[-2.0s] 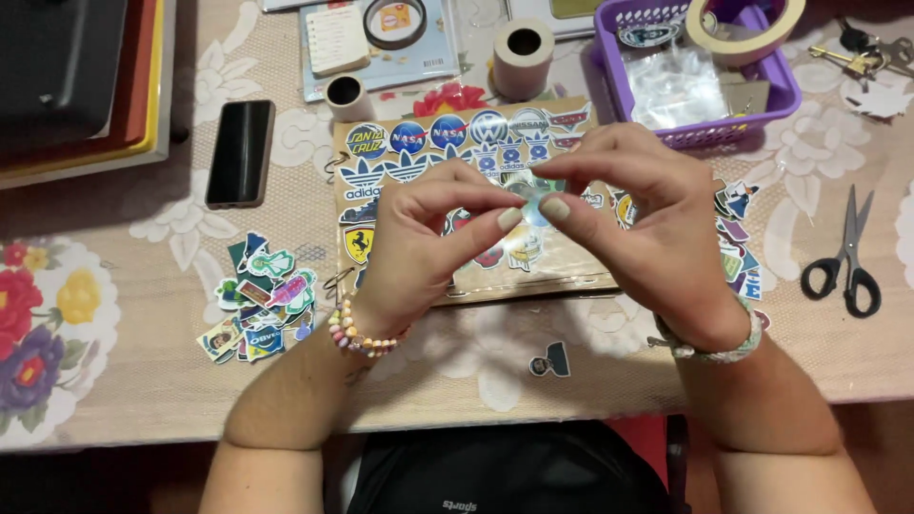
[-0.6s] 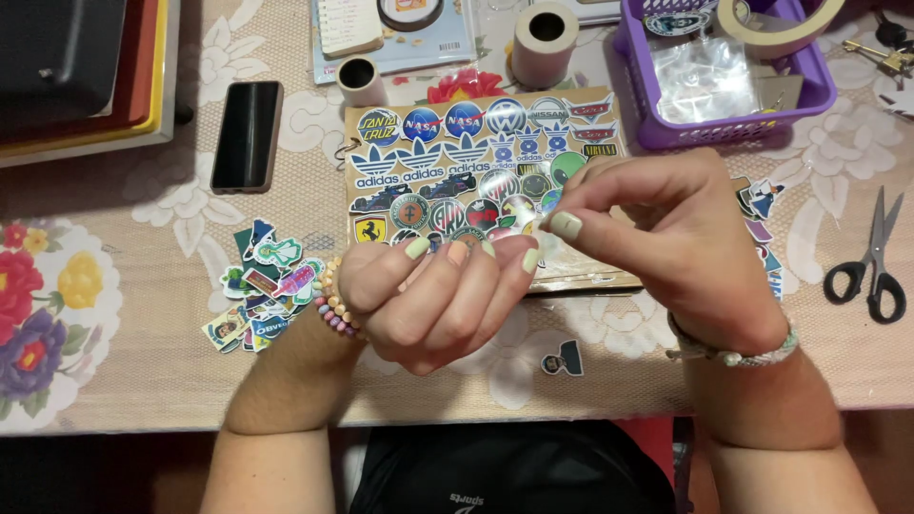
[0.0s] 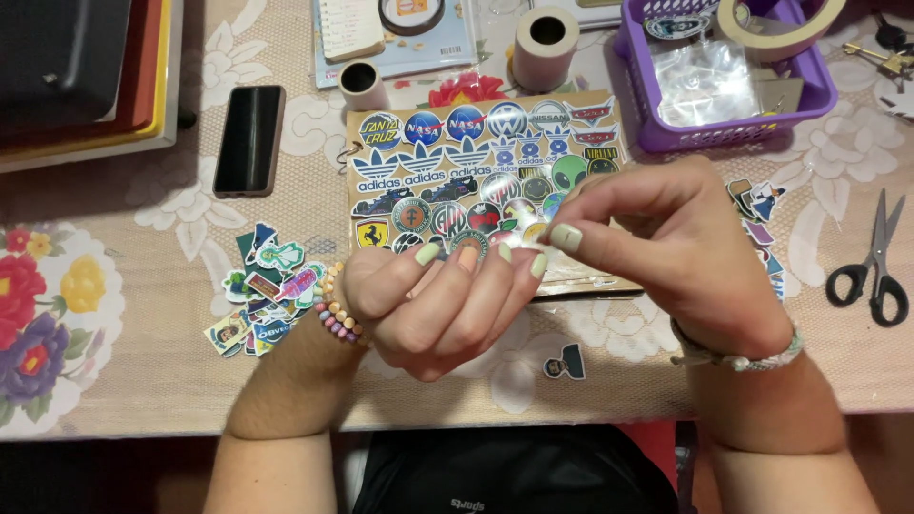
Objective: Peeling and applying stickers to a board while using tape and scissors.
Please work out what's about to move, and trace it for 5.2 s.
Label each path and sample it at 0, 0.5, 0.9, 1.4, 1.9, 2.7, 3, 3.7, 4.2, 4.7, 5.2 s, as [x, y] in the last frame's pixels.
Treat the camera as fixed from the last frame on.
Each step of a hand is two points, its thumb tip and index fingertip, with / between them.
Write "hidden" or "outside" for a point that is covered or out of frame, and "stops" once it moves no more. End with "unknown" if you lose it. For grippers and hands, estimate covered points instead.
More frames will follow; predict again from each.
yellow smiley skull sticker: hidden hidden hidden hidden [663, 206] [663, 206] [663, 206] [663, 206] [674, 223] [673, 216] [546, 279]
small piece of clear tape: [537, 246] [534, 224] [529, 224] [531, 238] [650, 244] [607, 347] hidden hidden hidden hidden hidden
left hand: [529, 275]/[533, 258] [526, 234]/[503, 191] [524, 228]/[491, 165] [522, 240]/[506, 166] [467, 204]/[492, 177] [558, 384]/[571, 341] [562, 374]/[563, 362] [569, 379]/[577, 355] [568, 380]/[580, 349] [653, 249]/[661, 197] [529, 284]/[536, 283]
right hand: [554, 234]/[560, 243] [555, 224]/[542, 226] [534, 229]/[539, 221] [541, 248]/[544, 226] [676, 260]/[678, 229] [610, 372]/[614, 341] [649, 318]/[658, 284] [712, 227]/[695, 158] [684, 219]/[709, 141] [705, 210]/[764, 133] [663, 234]/[684, 194]

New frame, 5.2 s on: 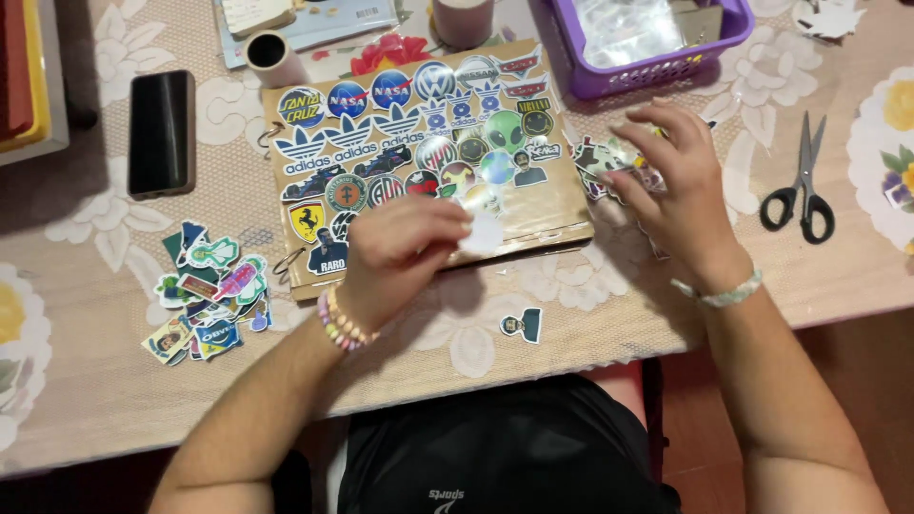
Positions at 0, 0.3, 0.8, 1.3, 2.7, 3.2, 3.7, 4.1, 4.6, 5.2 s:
yellow smiley skull sticker: [481, 233] [481, 361] [482, 388] [486, 335] [524, 206] [522, 205] [527, 202] [524, 205] stops
left hand: [465, 241]/[471, 238] [465, 354]/[461, 359] [451, 386]/[472, 382] [463, 332]/[477, 332] [503, 321]/[499, 252] [503, 323]/[500, 253] [502, 322]/[500, 252] [504, 325]/[499, 255] [514, 323]/[510, 241] [514, 323]/[510, 242]
right hand: [598, 174]/[613, 130] [510, 396]/[505, 350] [525, 382]/[494, 383] [516, 350]/[506, 340] [540, 208]/[541, 200] [536, 208]/[537, 200] [541, 204]/[542, 195] [537, 207]/[539, 198] [532, 209]/[532, 199] [519, 214]/[527, 223]

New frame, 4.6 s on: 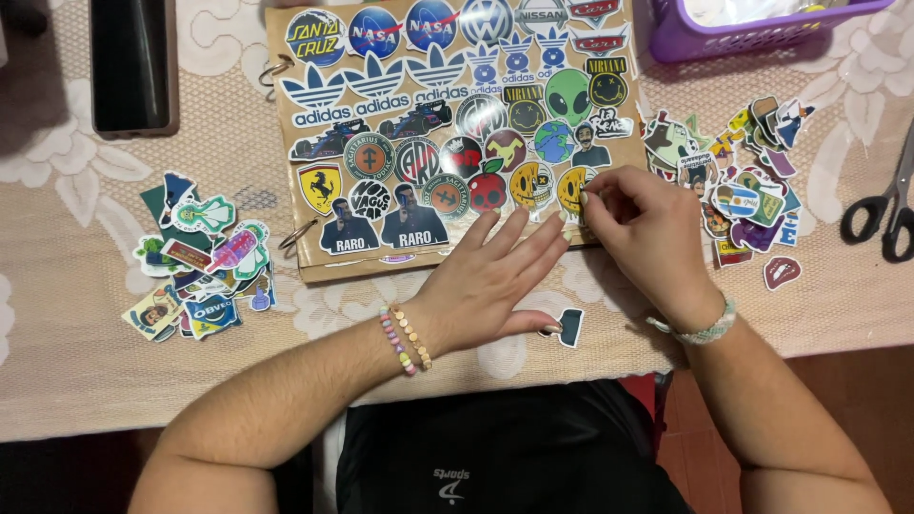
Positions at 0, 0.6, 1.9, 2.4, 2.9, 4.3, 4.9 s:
small piece of clear tape: hidden hidden hidden hidden hidden [662, 270] [579, 323]
right hand: [588, 198]/[590, 186] [577, 205]/[580, 213] [687, 65]/[691, 29] [688, 55]/[700, 22] [680, 59]/[693, 21] [685, 260]/[687, 261] [611, 299]/[600, 286]

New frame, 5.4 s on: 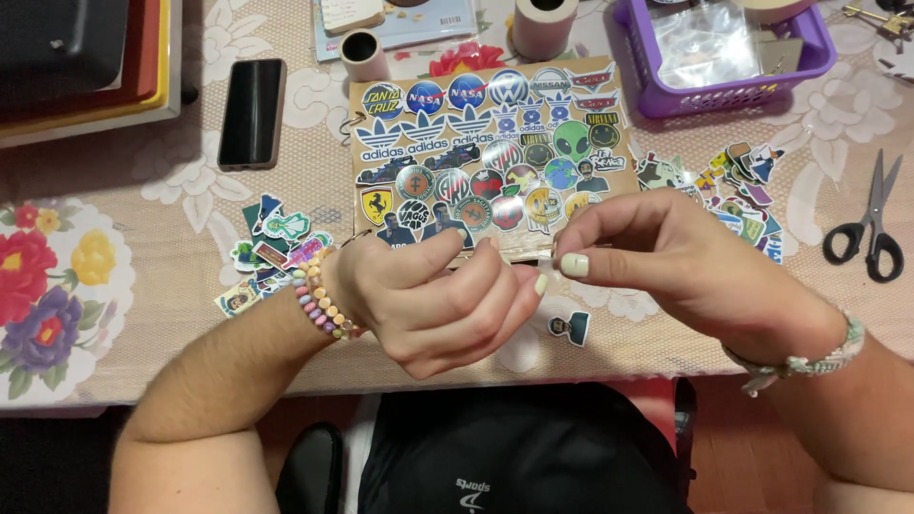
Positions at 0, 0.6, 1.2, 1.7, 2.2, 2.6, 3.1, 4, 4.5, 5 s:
bearded man portrait sticker: [570, 327] [570, 327] [570, 327] [570, 327] [570, 327] [570, 327] [570, 327] [560, 331] [573, 336] [534, 345]
small piece of clear tape: [536, 256] [543, 254] [542, 255] [552, 270] [561, 274] [560, 272] [588, 358] hidden hidden hidden
left hand: [514, 310]/[536, 281] [538, 266]/[534, 187] [531, 258]/[544, 168] [544, 274]/[551, 193] [555, 294]/[564, 260] [552, 277]/[553, 271] [569, 352]/[562, 314] [562, 343]/[558, 348] [553, 345]/[563, 331] [502, 332]/[523, 319]
right hand: [565, 265]/[558, 267] [563, 260]/[561, 264] [550, 254]/[561, 247] [576, 272]/[571, 265] [574, 280]/[586, 270] [567, 285]/[571, 276] [601, 351]/[605, 343] [575, 366]/[592, 337] [600, 356]/[590, 348] [560, 356]/[557, 346]

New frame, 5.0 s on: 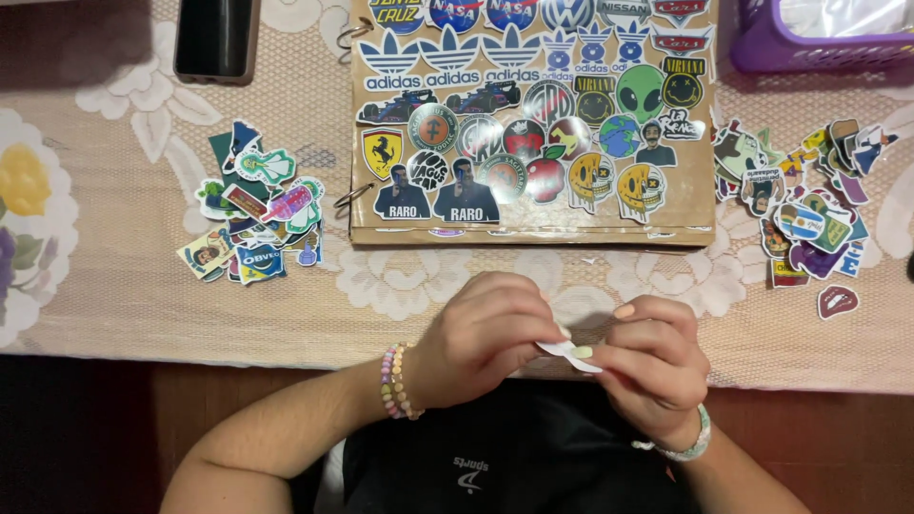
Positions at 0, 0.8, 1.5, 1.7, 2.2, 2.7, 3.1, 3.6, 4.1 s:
bearded man portrait sticker: [568, 353] [561, 356] [524, 206] [523, 206] [519, 203] [519, 202] [522, 201] [519, 200] [524, 210]
left hand: [540, 346]/[566, 331] [524, 373]/[531, 366] [507, 265]/[495, 239] [515, 278]/[502, 231] [519, 288]/[501, 228] [525, 303]/[511, 222] [526, 304]/[511, 222] [529, 298]/[515, 220] outside
right hand: [596, 366]/[592, 352] [595, 383]/[593, 363] [540, 215]/[541, 197] [544, 213]/[541, 200] [539, 211]/[536, 201] [536, 214]/[536, 206] [533, 240]/[530, 222] [541, 245]/[531, 234] [758, 81]/[802, 15]

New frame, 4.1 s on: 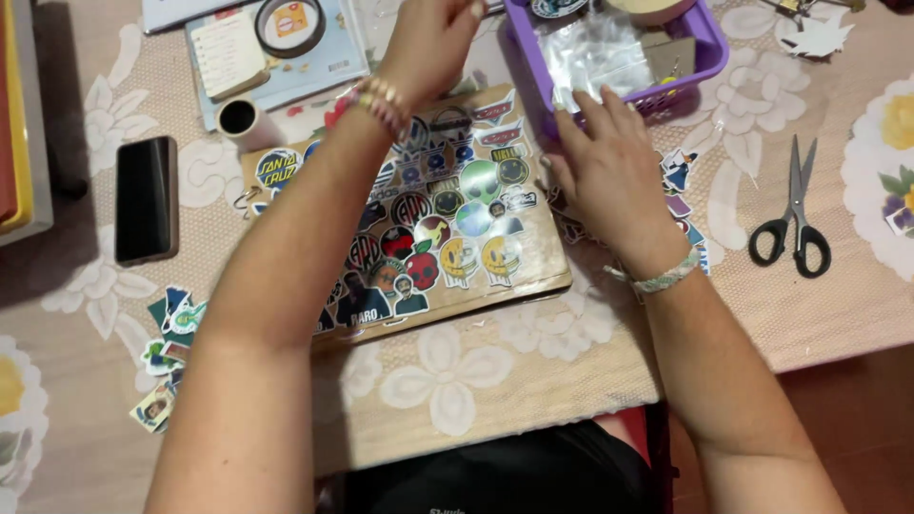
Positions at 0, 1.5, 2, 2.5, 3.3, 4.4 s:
wide roll of clear packing tape: hidden hidden hidden hidden [412, 497] [432, 455]
left hand: [482, 56]/[494, 70] [550, 130]/[547, 128] unknown
right hand: [548, 157]/[558, 105] [706, 102]/[723, 63] [689, 96]/[740, 48] [620, 101]/[666, 65] outside [414, 491]/[424, 441]

